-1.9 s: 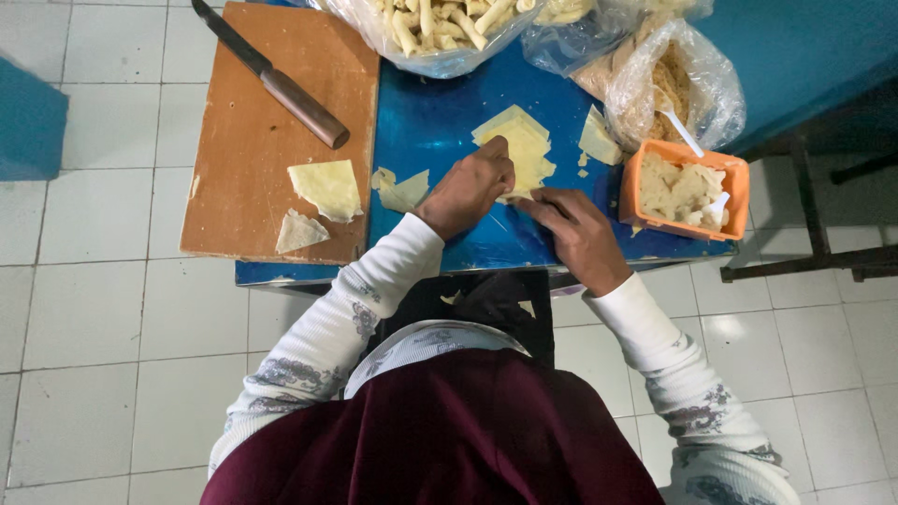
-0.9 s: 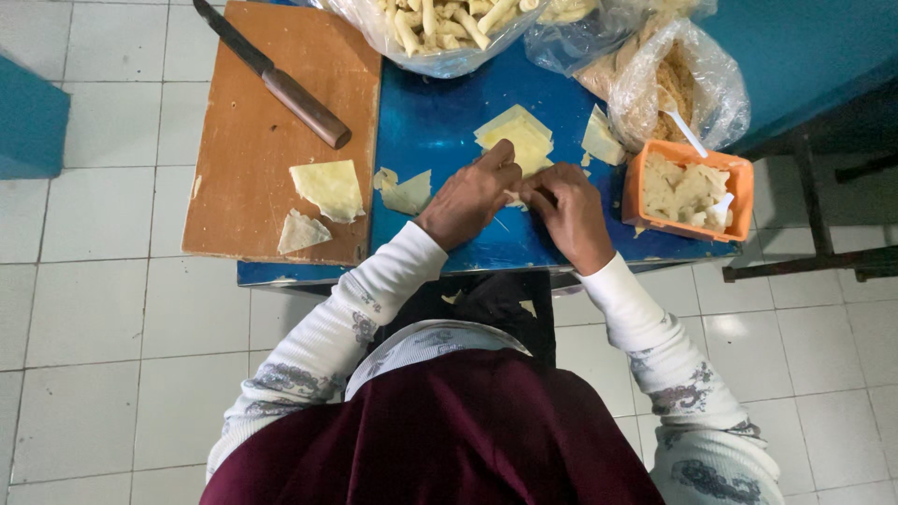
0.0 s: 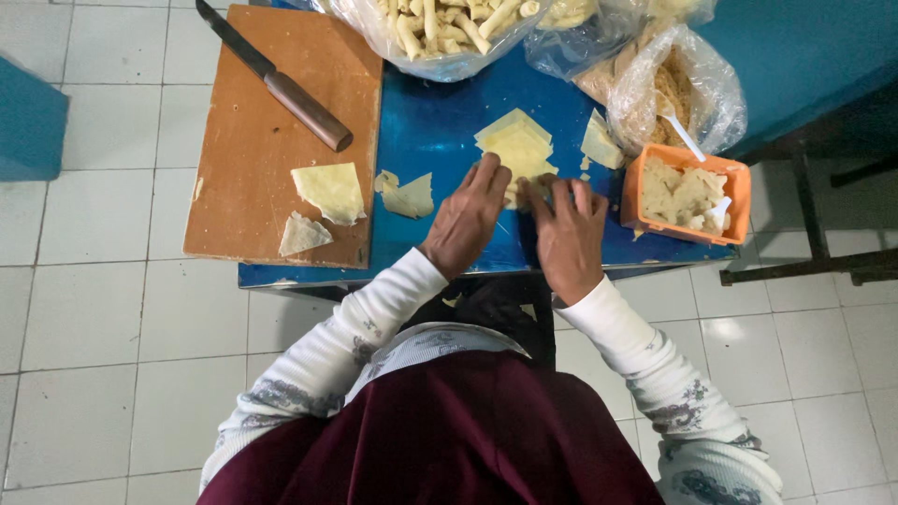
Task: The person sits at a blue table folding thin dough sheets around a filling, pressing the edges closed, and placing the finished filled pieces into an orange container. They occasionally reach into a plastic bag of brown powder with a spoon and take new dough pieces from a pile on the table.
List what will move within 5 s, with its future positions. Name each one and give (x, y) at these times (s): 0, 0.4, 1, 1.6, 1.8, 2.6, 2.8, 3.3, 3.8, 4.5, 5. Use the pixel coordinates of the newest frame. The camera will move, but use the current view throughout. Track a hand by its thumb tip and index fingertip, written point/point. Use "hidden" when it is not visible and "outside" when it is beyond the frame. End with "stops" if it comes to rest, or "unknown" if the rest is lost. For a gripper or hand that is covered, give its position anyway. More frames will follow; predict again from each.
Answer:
thin dough sheet: (516, 182) (519, 165) (539, 144) (525, 197) (518, 210) (525, 222) (526, 223) (521, 227) (524, 233) hidden hidden
left hand: (504, 202)/(507, 179) (509, 235)/(516, 200) (512, 239)/(516, 200) (523, 205)/(523, 185) (515, 216)/(516, 202) (522, 227)/(523, 212) (521, 228)/(523, 216) (519, 231)/(521, 218) (520, 240)/(520, 224) (480, 216)/(460, 188) (482, 198)/(474, 173)
right hand: (539, 211)/(527, 180) (559, 175)/(527, 129) (546, 144)/(546, 106) (542, 185)/(539, 173) (623, 207)/(613, 189) (637, 237)/(652, 221) (625, 234)/(642, 218) (532, 247)/(532, 219) (527, 244)/(535, 224) outside (680, 138)/(688, 134)

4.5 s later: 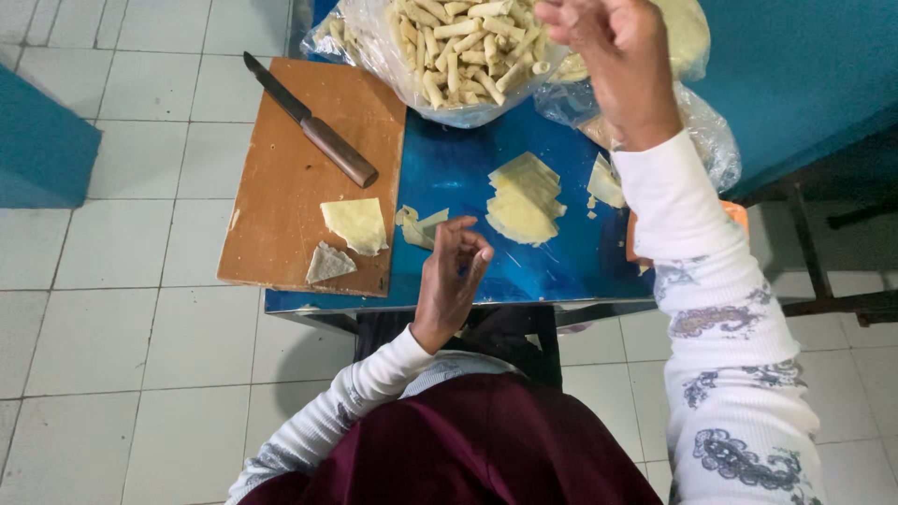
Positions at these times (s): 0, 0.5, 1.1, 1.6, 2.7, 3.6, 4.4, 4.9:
white plastic spoon: (675, 175) (671, 174) (679, 180) (691, 171) (548, 230) (658, 159) stops
left hand: (492, 248)/(473, 222) (493, 231)/(486, 208) (495, 233)/(484, 217) (490, 218)/(488, 222) (500, 223)/(505, 191) (506, 244)/(515, 208) (510, 250)/(517, 218) (513, 209)/(513, 211)
right hand: (568, 11)/outside (679, 180)/(687, 176) (691, 183)/(692, 181) (709, 174)/(699, 172) (576, 246)/(575, 238) (555, 237)/(557, 224) (540, 240)/(535, 227) (536, 217)/(538, 210)

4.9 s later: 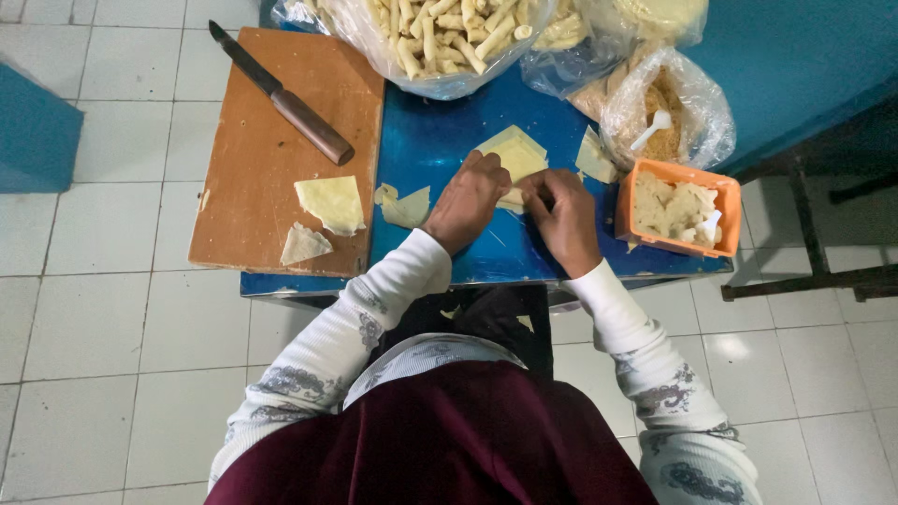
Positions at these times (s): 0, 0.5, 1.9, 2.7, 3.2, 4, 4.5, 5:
thin dough sheet: (514, 196) (511, 200) (511, 183) (548, 38) hidden hidden hidden hidden
left hand: (502, 187)/(502, 189) (506, 201)/(503, 194) (501, 213)/(505, 189) (505, 235)/(509, 201) (502, 237)/(506, 200) (497, 233)/(503, 200) (498, 237)/(503, 200) (479, 201)/(475, 182)
right hand: (525, 194)/(528, 187) (516, 204)/(521, 194) (535, 190)/(520, 156) (552, 45)/outside (739, 56)/(754, 41) (712, 48)/(687, 65) (684, 69)/(673, 63) (588, 173)/(576, 162)

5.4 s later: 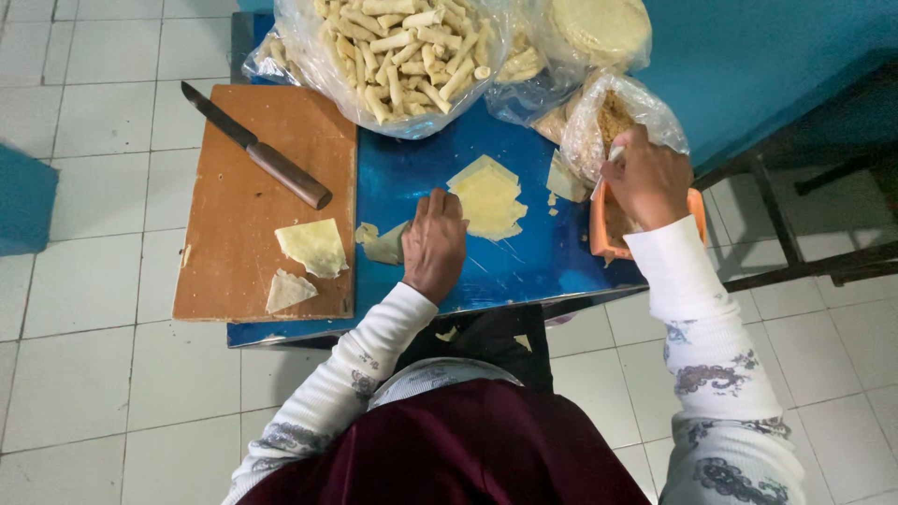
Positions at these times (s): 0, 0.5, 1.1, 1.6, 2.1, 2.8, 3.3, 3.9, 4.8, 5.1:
white plastic spoon: (613, 156) (606, 151) (607, 149) (634, 131) (647, 140) (644, 150) (517, 203) (510, 222) (634, 134) (646, 154)
left hand: (467, 224)/(455, 211) (463, 217)/(465, 213) (467, 218)/(464, 212) (467, 217)/(464, 212) (464, 217)/(464, 208) (468, 221)/(462, 188) (469, 218)/(457, 178) (472, 205)/(463, 172) (473, 213)/(479, 181) (478, 229)/(479, 195)
right hand: (602, 163)/(619, 139) (602, 139)/(622, 113) (591, 158)/(615, 136) (632, 139)/(639, 132) (658, 145)/(662, 150) (651, 150)/(646, 150) (539, 205)/(543, 203) (536, 231)/(540, 231) (643, 142)/(652, 141) (523, 234)/(527, 220)

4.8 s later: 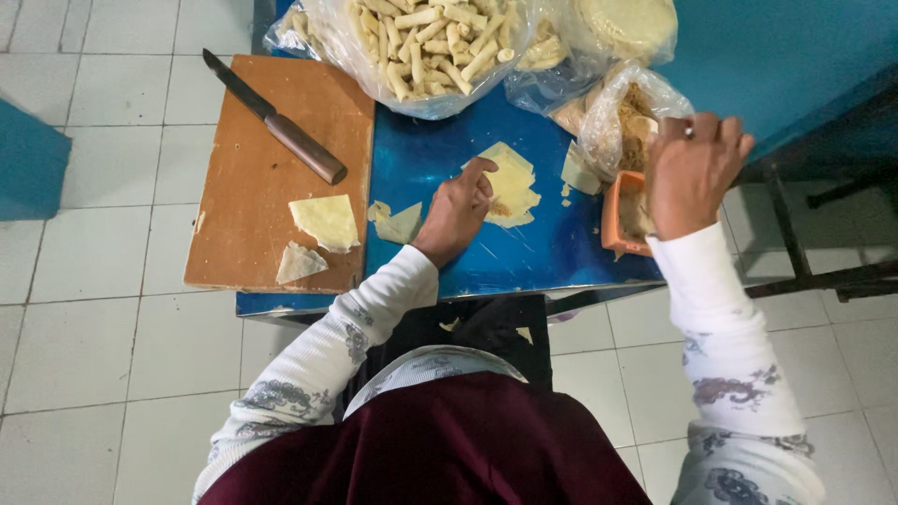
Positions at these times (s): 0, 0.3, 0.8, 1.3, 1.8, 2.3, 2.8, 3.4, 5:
white plastic spoon: (651, 130) (662, 152) (662, 152) (662, 152) (662, 152) (662, 152) (662, 152) (662, 152) hidden
left hand: (483, 201)/(491, 169) (487, 217)/(491, 183) (493, 226)/(497, 193) (494, 228)/(498, 202) (493, 189)/(496, 190) (499, 197)/(495, 192) (500, 183)/(495, 187) (497, 185)/(495, 186) (485, 184)/(463, 162)
right hand: (659, 140)/(668, 139) (532, 225)/(537, 211) (523, 214)/(526, 196) (515, 216)/(514, 210) (511, 203)/(508, 192) (502, 209)/(509, 200) (505, 200)/(510, 192) (511, 206)/(510, 192) unknown

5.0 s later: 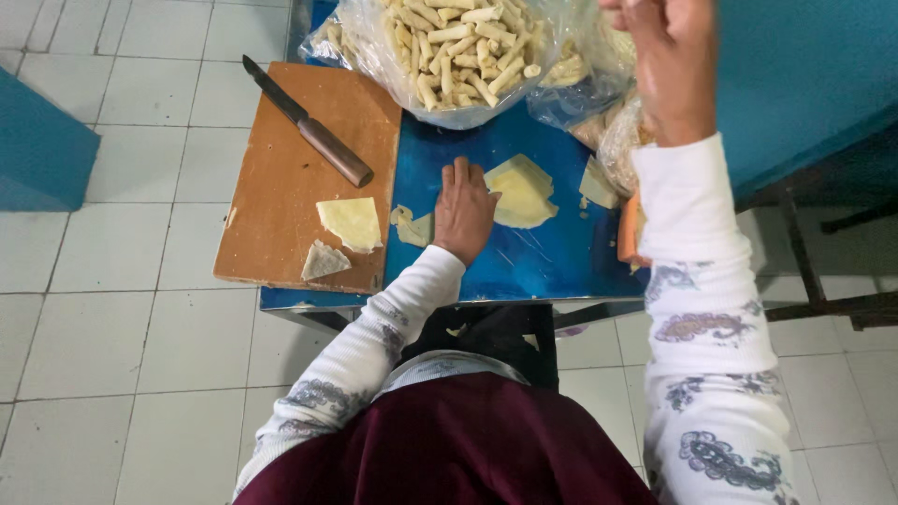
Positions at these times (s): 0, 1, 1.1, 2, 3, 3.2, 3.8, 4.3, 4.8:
white plastic spoon: hidden (664, 158) (658, 164) (585, 190) (540, 250) (653, 183) (661, 166) stops
thin dough sheet: (521, 198) (521, 198) (524, 197) (502, 242) (498, 246) (501, 245) (500, 247) stops
stack of thin dough sheets: (519, 182) (519, 182) (525, 181) (504, 223) stops
left hand: (501, 194)/(481, 172) (489, 174)/(488, 160) (492, 179)/(498, 161) (484, 210)/(475, 207) (467, 261)/(465, 231) (470, 261)/(473, 228) (467, 254)/(465, 221) (477, 259)/(473, 220) (485, 263)/(484, 226)

